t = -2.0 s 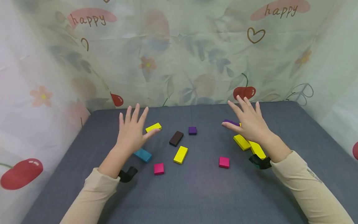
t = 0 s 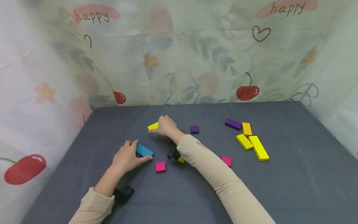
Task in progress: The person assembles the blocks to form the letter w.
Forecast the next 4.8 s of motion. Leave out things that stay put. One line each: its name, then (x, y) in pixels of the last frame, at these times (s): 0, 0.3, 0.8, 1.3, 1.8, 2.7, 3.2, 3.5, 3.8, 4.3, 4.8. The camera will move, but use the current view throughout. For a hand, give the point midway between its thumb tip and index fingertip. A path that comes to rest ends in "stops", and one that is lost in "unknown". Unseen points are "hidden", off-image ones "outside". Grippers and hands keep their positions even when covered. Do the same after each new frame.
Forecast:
yellow rectangular block: (154, 126) (153, 127) (152, 127) (153, 127) (157, 125) (158, 128) (158, 130) (158, 131) (158, 132) stops
blue rectangular block: (144, 151) (144, 151) (144, 151) (144, 151) (150, 148) (163, 150) stops
left hand: (145, 147) (145, 148) (145, 148) (145, 148) (152, 146) (165, 148) stops

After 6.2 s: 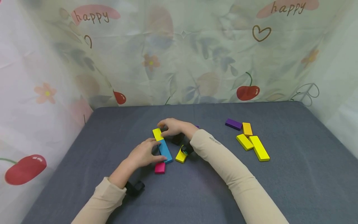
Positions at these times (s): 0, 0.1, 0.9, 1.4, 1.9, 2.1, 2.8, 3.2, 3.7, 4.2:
pink square block: (160, 168) (160, 168) (160, 168) (160, 168) (160, 167) (160, 168) (172, 165) (175, 164) stops
right hand: (160, 130) (160, 129) (163, 157) (162, 166) (163, 166) (163, 166) (174, 163) (177, 163) stops

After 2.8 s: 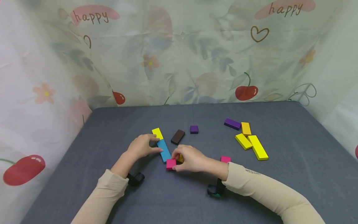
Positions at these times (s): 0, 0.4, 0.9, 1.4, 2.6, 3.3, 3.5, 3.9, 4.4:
yellow rectangular block: (180, 157) (180, 157) (180, 157) (180, 157) (180, 157) (184, 150) (184, 150) (186, 150) (187, 152)
right hand: (173, 163) (176, 163) (179, 162) (179, 162) (183, 153) (185, 150) (185, 151) (187, 150) (189, 151)

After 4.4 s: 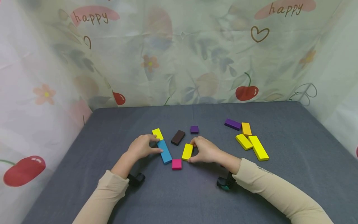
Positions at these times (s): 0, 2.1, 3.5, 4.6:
dark brown rectangular block: (178, 138) (178, 138) (178, 137) (187, 136)
right hand: (189, 151) (186, 141) (180, 137) (187, 135)

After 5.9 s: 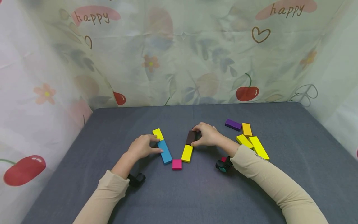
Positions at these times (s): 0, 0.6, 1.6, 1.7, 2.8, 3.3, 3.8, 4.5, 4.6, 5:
right hand: (191, 137) (192, 138) (192, 137) (192, 136) (198, 126) (197, 127) (200, 127) (202, 129) stops

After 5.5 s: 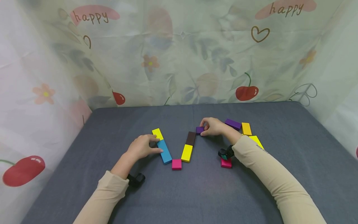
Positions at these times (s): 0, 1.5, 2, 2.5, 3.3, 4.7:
purple rectangular block: (233, 124) (233, 124) (233, 124) (233, 124) (232, 124) (225, 124)
right hand: (200, 131) (200, 130) (202, 128) (213, 124) (230, 122) (225, 126)

